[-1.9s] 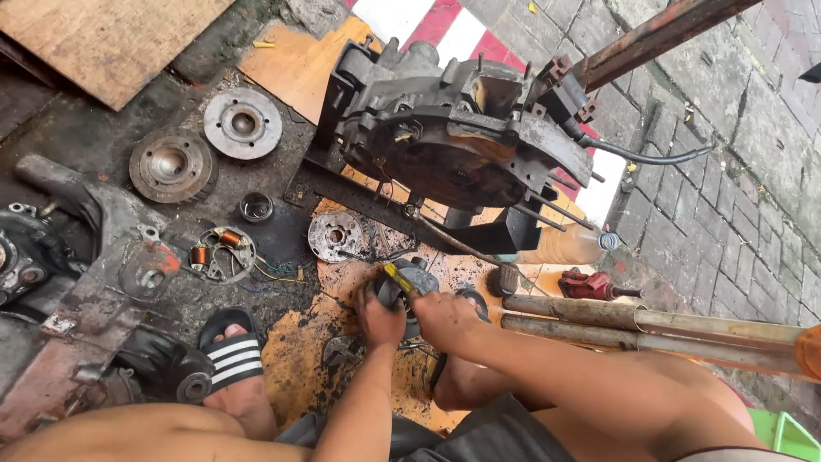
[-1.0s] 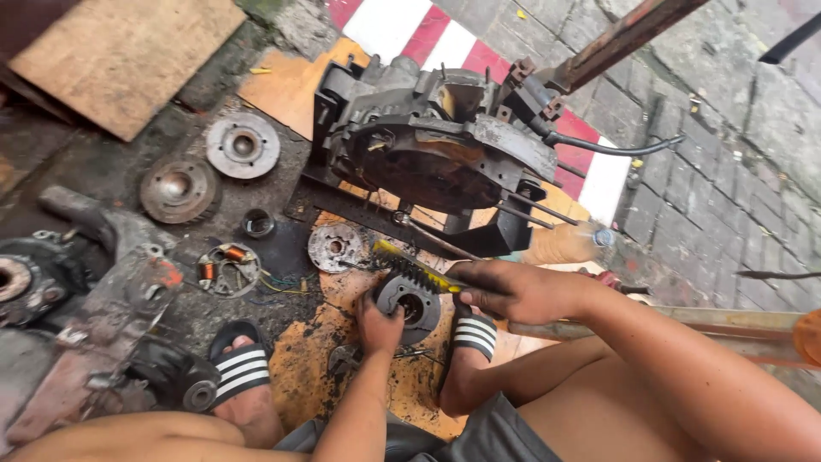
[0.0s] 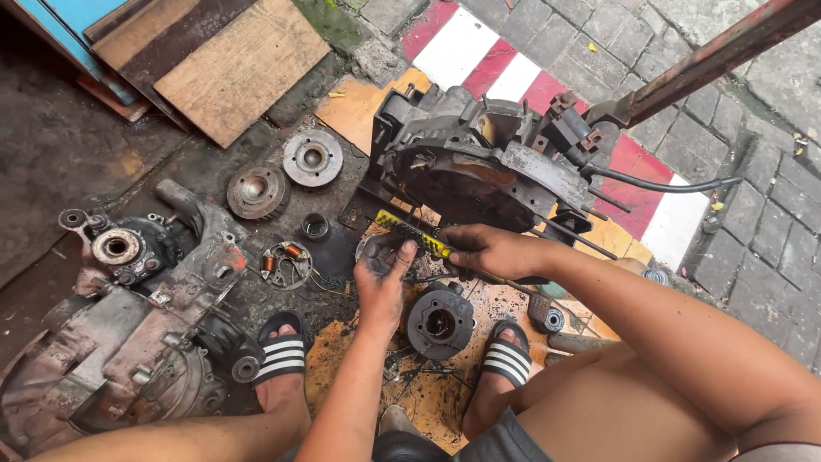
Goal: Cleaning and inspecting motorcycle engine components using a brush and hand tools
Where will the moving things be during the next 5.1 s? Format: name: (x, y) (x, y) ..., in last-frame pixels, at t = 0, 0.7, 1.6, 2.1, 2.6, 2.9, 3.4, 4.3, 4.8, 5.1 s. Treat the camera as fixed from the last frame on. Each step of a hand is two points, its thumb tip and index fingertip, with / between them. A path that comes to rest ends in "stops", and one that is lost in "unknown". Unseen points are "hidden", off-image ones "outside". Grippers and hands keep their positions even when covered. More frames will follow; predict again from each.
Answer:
yellow wire brush: (418, 236) (458, 254) (448, 258) (366, 248) (120, 298) (165, 281) (163, 284) (194, 279) (232, 257) (221, 265)
left hand: (409, 245)/(399, 242) (304, 243)/(251, 235) (194, 348)/(135, 321) (202, 354)/(166, 320) (168, 352)/(131, 324) (169, 350)/(125, 321) (167, 342)/(130, 317) (167, 343)/(128, 320) (167, 344)/(127, 321) (182, 352)/(123, 314)
right hand: (447, 249)/(434, 247) (483, 261)/(474, 254) (460, 276)/(466, 238) (385, 268)/(389, 246) (141, 320)/(141, 295) (177, 309)/(186, 285) (189, 306)/(185, 296) (226, 303)/(215, 293) (245, 288)/(246, 279) (239, 294)/(239, 289)

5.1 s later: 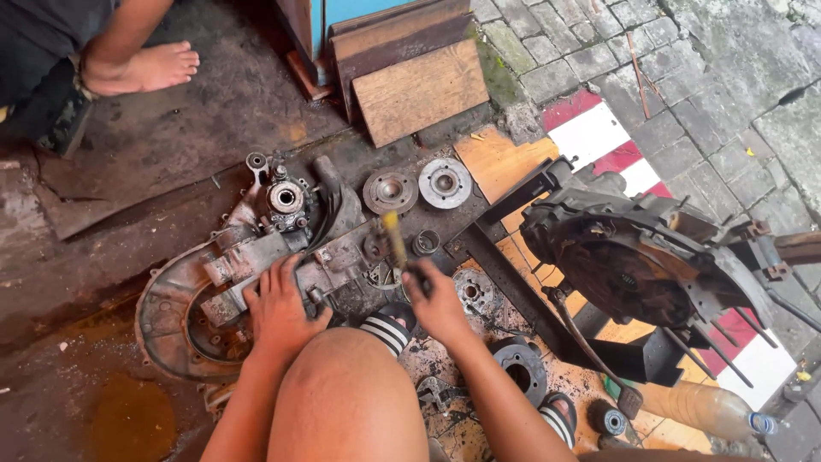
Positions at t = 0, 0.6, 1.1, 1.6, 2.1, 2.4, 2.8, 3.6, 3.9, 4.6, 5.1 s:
yellow wire brush: (398, 248) (396, 251) (436, 269) (410, 255) (402, 235) (414, 250) (425, 248) (406, 252) (407, 247) (420, 288) (371, 282)
left hand: (323, 308)/(298, 256) (372, 257)/(347, 228) (370, 252)/(344, 237) (371, 253)/(348, 242) (372, 255)/(348, 248) (374, 256)/(347, 250) (373, 255)/(345, 250) (372, 254)/(348, 244) (371, 255)/(346, 245) (367, 250)/(345, 244) (370, 246)/(349, 245)
right hand: (404, 278)/(401, 273) (409, 285)/(402, 274) (454, 288)/(447, 279) (416, 284)/(409, 272) (404, 274)/(402, 250) (424, 282)/(419, 262) (422, 282)/(419, 270) (411, 277)/(406, 271) (410, 273)/(404, 267) (423, 310)/(420, 303) (366, 295)/(366, 287)

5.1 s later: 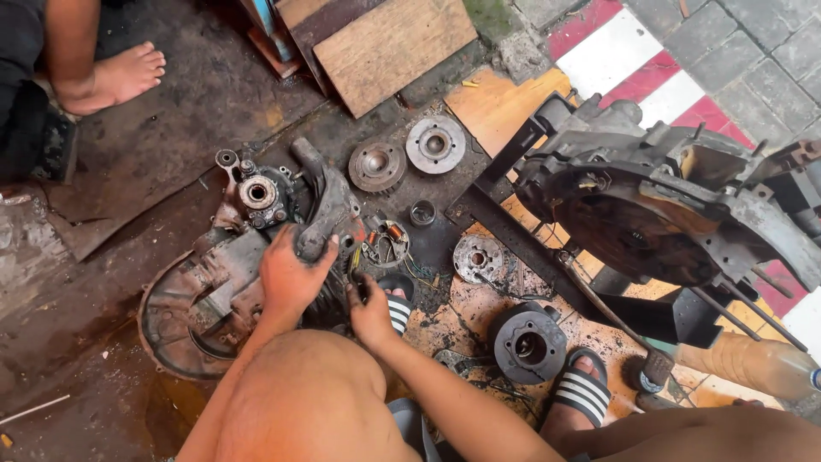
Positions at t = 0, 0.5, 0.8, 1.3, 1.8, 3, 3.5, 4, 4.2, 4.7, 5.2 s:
yellow wire brush: (355, 269) (360, 261) (358, 256) (386, 268) (352, 295) (358, 284) (342, 289) (343, 295) (337, 299) (359, 268) (353, 273)
left hand: (331, 239)/(310, 240) (332, 239)/(310, 238) (332, 241)/(309, 238) (332, 238)/(310, 238) (335, 239)/(311, 239) (333, 242)/(308, 244) (327, 252)/(298, 230) (316, 249)/(299, 227) stops
right hand: (350, 284)/(352, 275) (348, 266)/(349, 258) (351, 262)/(351, 257) (378, 277)/(378, 261) (364, 311)/(364, 298) (366, 312)/(366, 297) (324, 297)/(339, 279) (339, 305)/(346, 291) (326, 315)/(322, 294) (360, 285)/(357, 261) (357, 300)/(345, 278)

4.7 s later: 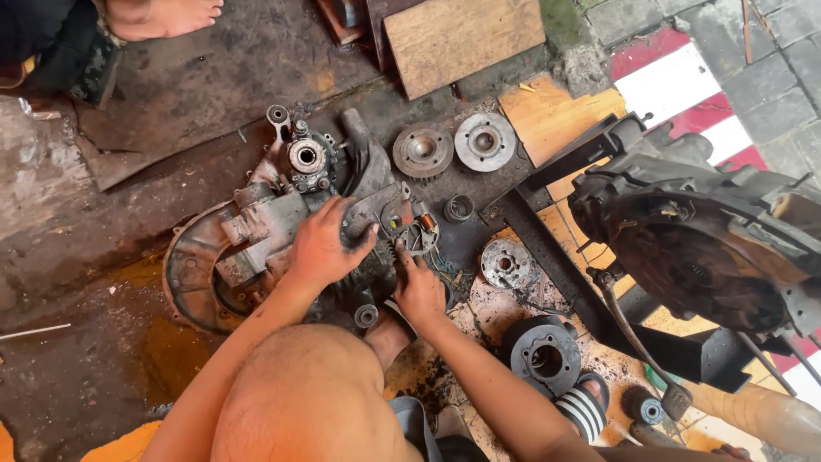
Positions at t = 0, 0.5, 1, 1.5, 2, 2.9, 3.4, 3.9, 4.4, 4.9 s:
yellow wire brush: (399, 250) (392, 255) (390, 256) (397, 249) (460, 224) (376, 239) (365, 244) (359, 258) (335, 231) (261, 236)
left hand: (371, 227)/(355, 201) (371, 229)/(356, 200) (371, 231)/(356, 202) (373, 234)/(357, 203) (374, 239)/(355, 199) (338, 233)/(346, 193) (332, 232)/(338, 191) (301, 200)/(311, 197) (229, 241)/(200, 226) (210, 255)/(183, 242)
right hand: (397, 268)/(397, 243) (391, 282)/(382, 258) (387, 276)/(382, 249) (397, 270)/(397, 244) (450, 242)/(455, 223) (400, 276)/(374, 237) (374, 279)/(366, 240) (363, 293)/(359, 255) (369, 271)/(353, 221) (287, 259)/(280, 239)

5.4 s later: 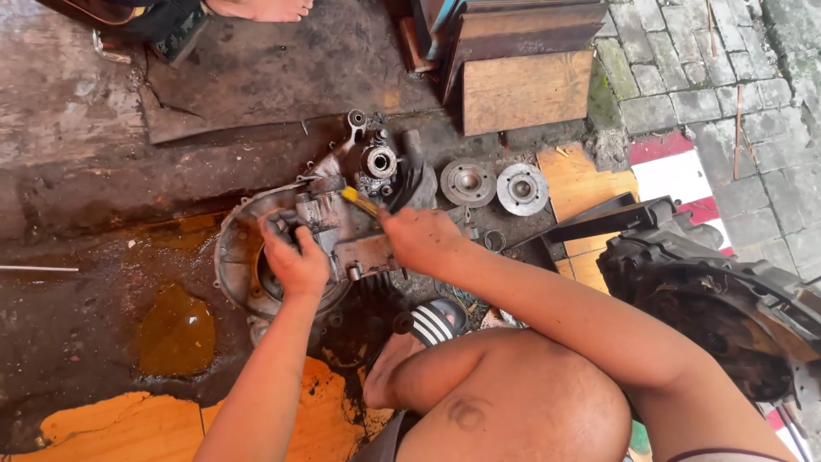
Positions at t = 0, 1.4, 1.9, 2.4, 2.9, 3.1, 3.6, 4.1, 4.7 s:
yellow wire brush: (368, 207) (392, 306) (394, 284) (371, 297) (386, 282) (388, 254) (374, 259) (413, 265) (402, 265)
right hand: (401, 236)/(385, 218) (410, 334)/(410, 324) (417, 326)/(410, 299) (390, 390)/(384, 310) (410, 332)/(407, 302) (410, 297)/(402, 274) (391, 296)/(387, 273) (436, 300)/(433, 271) (418, 310)/(421, 281)

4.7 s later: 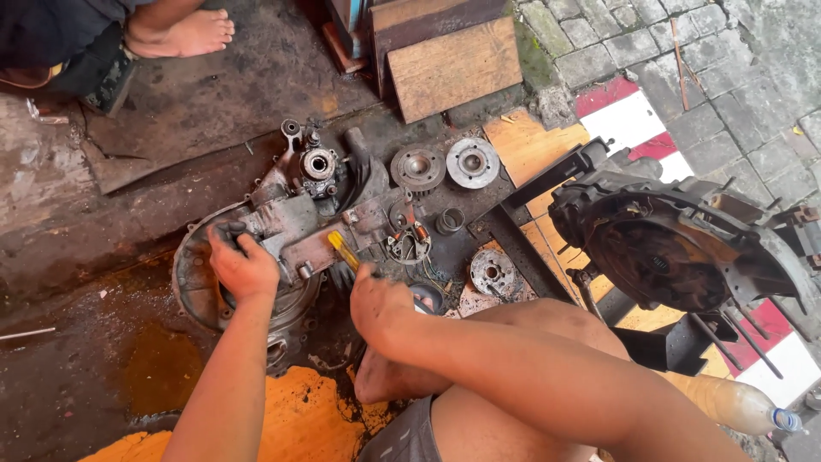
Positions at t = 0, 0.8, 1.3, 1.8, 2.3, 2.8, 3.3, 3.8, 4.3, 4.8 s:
yellow wire brush: (349, 255) (350, 256) (336, 258) (307, 255) (307, 210) (283, 215) (295, 204) (292, 187) (290, 195) (297, 204)
right hand: (373, 295)/(372, 266) (374, 303)/(380, 273) (391, 292)/(362, 255) (343, 271)/(334, 259) (299, 213)/(292, 224) (295, 228)/(275, 234) (293, 220)/(283, 209) (298, 197)/(278, 197) (293, 198)/(275, 200) (302, 205)/(284, 208)

